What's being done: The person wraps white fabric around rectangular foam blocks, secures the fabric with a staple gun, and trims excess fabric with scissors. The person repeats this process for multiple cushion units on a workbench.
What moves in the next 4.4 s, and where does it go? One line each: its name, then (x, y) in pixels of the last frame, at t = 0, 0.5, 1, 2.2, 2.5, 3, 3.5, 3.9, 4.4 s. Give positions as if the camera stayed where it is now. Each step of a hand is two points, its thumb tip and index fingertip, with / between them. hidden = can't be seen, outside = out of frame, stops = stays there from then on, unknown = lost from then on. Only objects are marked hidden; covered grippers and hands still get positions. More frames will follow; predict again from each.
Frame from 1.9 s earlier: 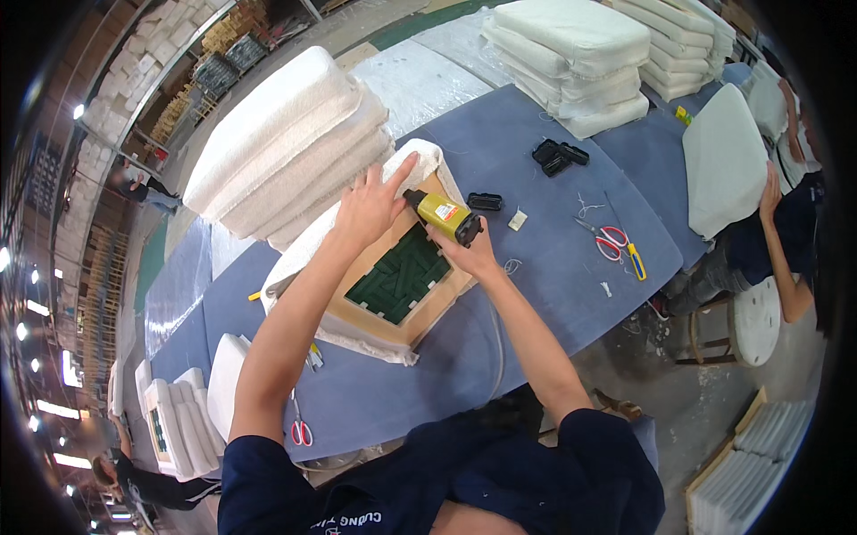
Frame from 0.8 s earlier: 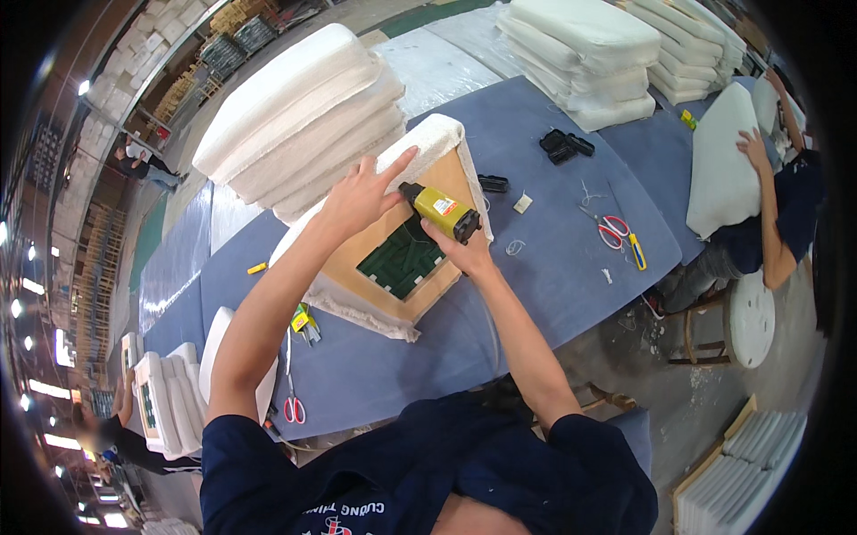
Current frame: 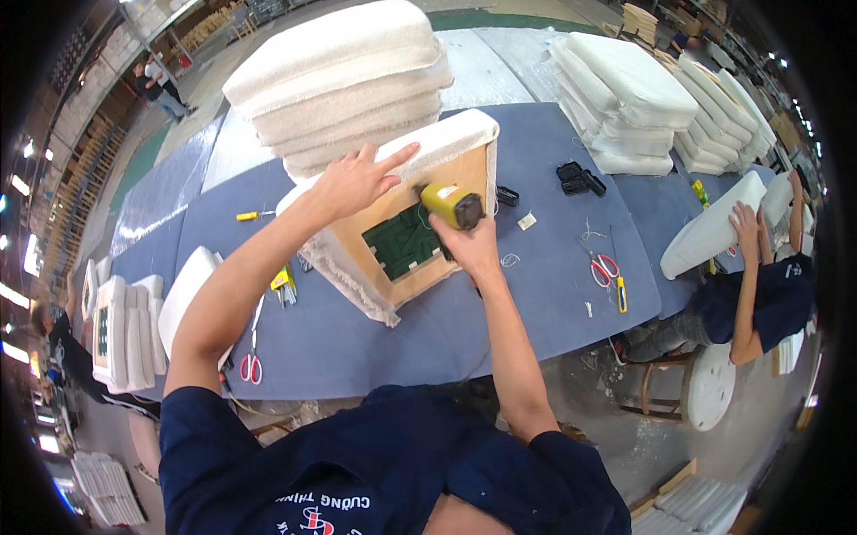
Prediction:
white upholstered seat cushion: (395, 214) (398, 214) (388, 221) (397, 218) (403, 220) (424, 250) (451, 268) (329, 227) (366, 258)
yellow and black staple gun: (450, 205) (436, 218) (417, 228) (393, 248) (373, 264) (500, 303) (522, 309) stops
left hand: (396, 181)/(417, 147) (395, 197)/(427, 152) (368, 198)/(386, 163) (349, 223)/(371, 176) (339, 235)/(371, 176) (382, 319)/(320, 248) (395, 367)/(341, 294) (260, 334)/(239, 319) (337, 305)/(315, 243)
right hand: (433, 217)/(440, 210) (413, 226)/(418, 226) (401, 241)/(409, 241) (369, 255)/(377, 253) (354, 275)/(362, 266) (492, 319)/(504, 295) (413, 340)/(372, 297) (531, 195)/(529, 175) (453, 263)/(432, 274)

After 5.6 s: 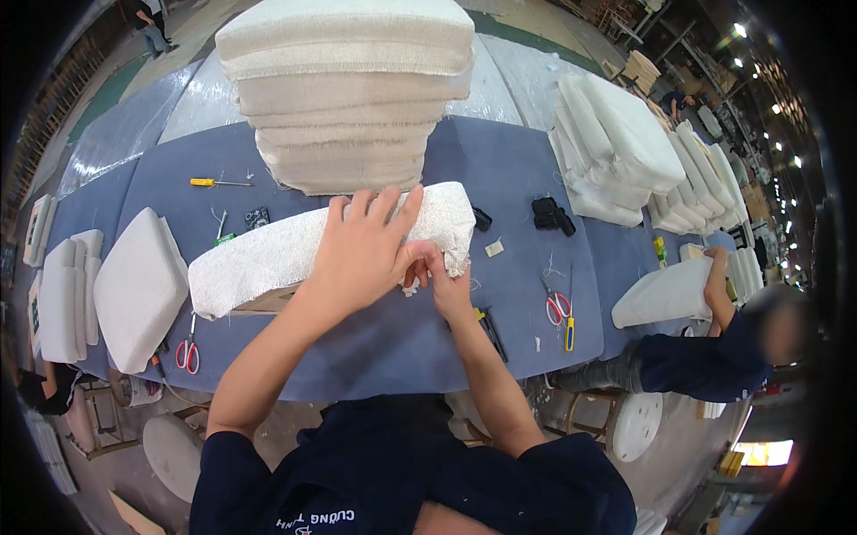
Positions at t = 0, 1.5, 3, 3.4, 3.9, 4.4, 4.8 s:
white upholstered seat cushion: (328, 251) (338, 305) (322, 245) (324, 256) (326, 245) (320, 240) (327, 235)
yellow and black staple gun: (487, 329) (487, 329) (486, 310) (465, 254) (394, 263) (416, 216) (392, 233)
left hand: (420, 251)/(419, 187) (444, 297)/(411, 220) (413, 194)/(428, 147) (406, 205)/(427, 156) (353, 168)/(367, 137) (350, 187)/(375, 145) (338, 190)/(359, 139)
right hand: (426, 246)/(420, 254) (452, 265)/(476, 267) (473, 305)/(483, 296) (432, 252)/(435, 238) (367, 265)/(376, 255) (380, 222)/(382, 213) (355, 241)/(364, 228)

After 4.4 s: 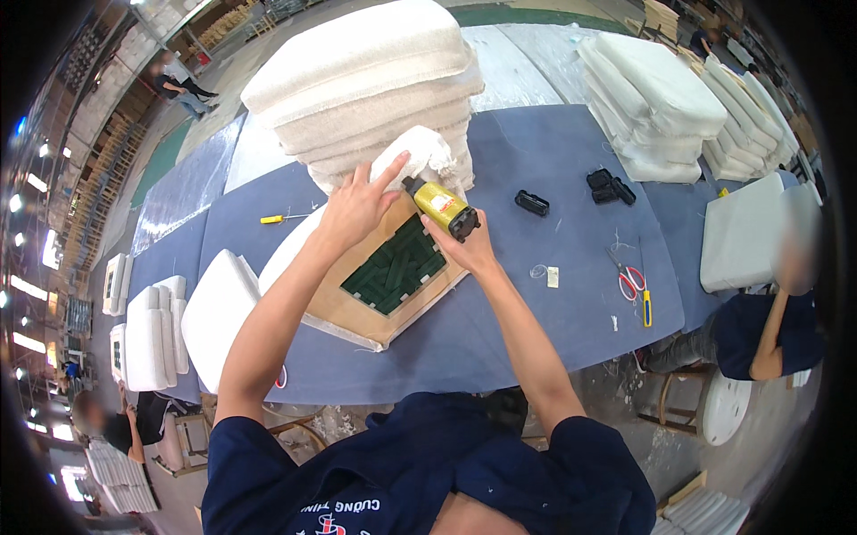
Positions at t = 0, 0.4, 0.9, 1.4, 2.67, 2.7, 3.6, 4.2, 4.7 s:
white upholstered seat cushion: (375, 247) (380, 242) (376, 246) (382, 251) (360, 257) (360, 256) (359, 264) (369, 262) (383, 282)
yellow and black staple gun: (443, 207) (428, 227) (419, 237) (408, 247) (399, 278) (399, 279) (380, 307) (366, 316) (474, 323)
left hand: (394, 197)/(405, 156) (382, 201)/(391, 154) (364, 216)/(373, 176) (360, 240)/(379, 181) (324, 249)/(338, 213) (307, 237)/(325, 214) (290, 278)/(299, 242) (317, 312)/(321, 261) (351, 366)/(278, 323)
right hand: (426, 222)/(428, 214) (407, 243)/(415, 231) (402, 253)/(410, 239) (389, 272)/(404, 243) (372, 300)/(376, 285) (372, 300)/(376, 285) (359, 331)/(364, 317) (342, 338)/(346, 326) (467, 344)/(468, 318)

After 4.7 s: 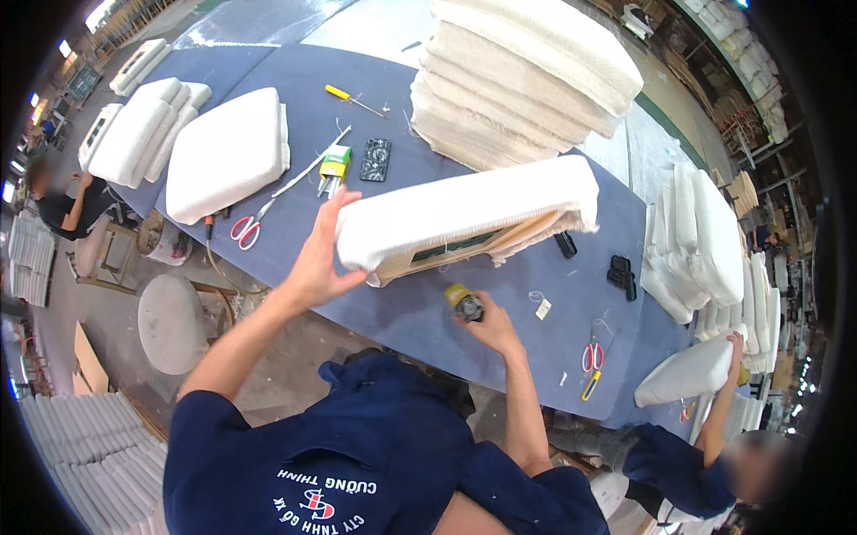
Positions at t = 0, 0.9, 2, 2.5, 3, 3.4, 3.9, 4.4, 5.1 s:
white upholstered seat cushion: (466, 218) (522, 287) (519, 272) (585, 253) (627, 189) (602, 196) stops
yellow and black staple gun: (463, 302) (517, 356) stops
small black case: (565, 245) (565, 245) (565, 245) (565, 245) (565, 245) (565, 245) (570, 251) (601, 256) (623, 266)
left hand: (369, 272)/(339, 183) (476, 361)/(489, 331) (415, 267)/(404, 270) (539, 255)/(523, 235) (612, 149)/(586, 123) (574, 192)/(574, 171) (568, 186)/(564, 167) stops
right hand: (459, 316)/(471, 295) (580, 318)/(575, 313) (545, 305)/(570, 297) (634, 314)/(637, 311) (686, 204)/(695, 212) (635, 231)/(641, 241) (568, 258)/(584, 249) (594, 261)/(605, 255) (610, 266)/(630, 265)

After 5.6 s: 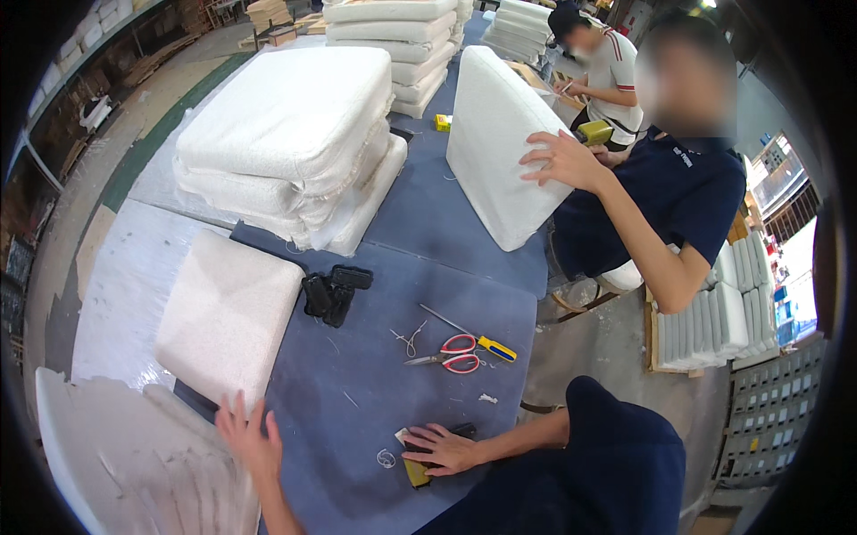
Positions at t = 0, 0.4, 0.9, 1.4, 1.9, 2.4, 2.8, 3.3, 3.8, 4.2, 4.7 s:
yellow and black staple gun: (428, 457) (426, 458) (452, 449) stops
white seat cushion with loose fabric: (74, 455) (74, 455) (79, 478) hidden (351, 515) (346, 511) (361, 507) (340, 512) (394, 512) (407, 504) (409, 501)
red and white handled scissors: (450, 354) (450, 354) (450, 354) (450, 354) (450, 354) (450, 354) (465, 341) (511, 471) (568, 517) (563, 524) (560, 529)
left hand: (268, 417)/(257, 397) (134, 490)/(99, 463) (125, 505)/(91, 480) unknown
right hand: (426, 471)/(403, 454) (427, 462)/(408, 440) (507, 413)/(502, 405) (466, 479)/(452, 469) (454, 507)/(451, 491) (446, 370)/(441, 345) (467, 343)/(467, 329) (501, 475)/(502, 466) (559, 513)/(567, 507) (550, 510)/(576, 513) (543, 516)/(565, 521)

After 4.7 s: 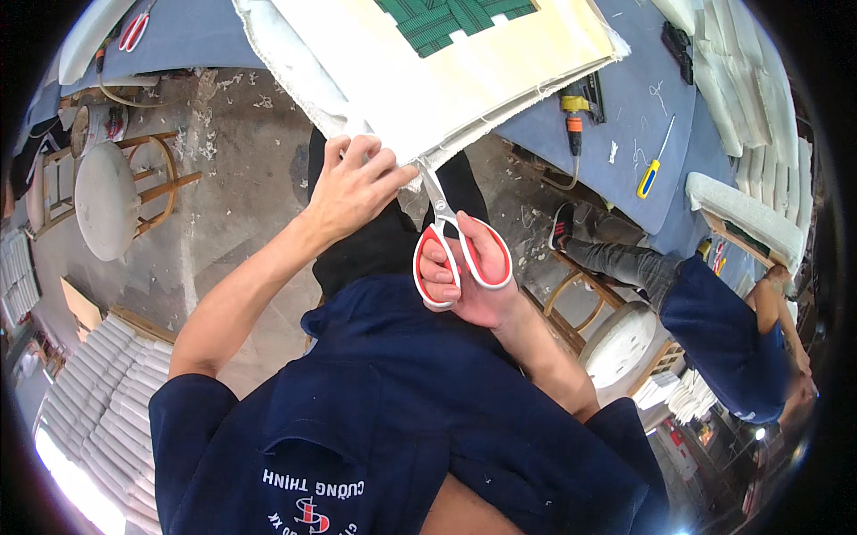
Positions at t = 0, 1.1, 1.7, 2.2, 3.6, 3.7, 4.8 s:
white seat cushion with loose fabric: (428, 40) (430, 25) (438, 22) (443, 12) (438, 13) (441, 10) (439, 21)
red and white handled scissors: (453, 241) (443, 240) (455, 236) (440, 226) (445, 244) (452, 245) (537, 256)
left hand: (393, 189)/(412, 175) (390, 199)/(404, 190) (399, 167)/(411, 160) (394, 166)/(410, 160) (399, 162)/(407, 154) (398, 162)/(406, 153) (228, 228)/(224, 202)
right hand: (465, 208)/(444, 259) (443, 208)/(418, 259) (435, 198)/(414, 249) (412, 188)/(399, 236) (426, 195)/(397, 245) (427, 196)/(404, 248) (516, 232)/(483, 254)

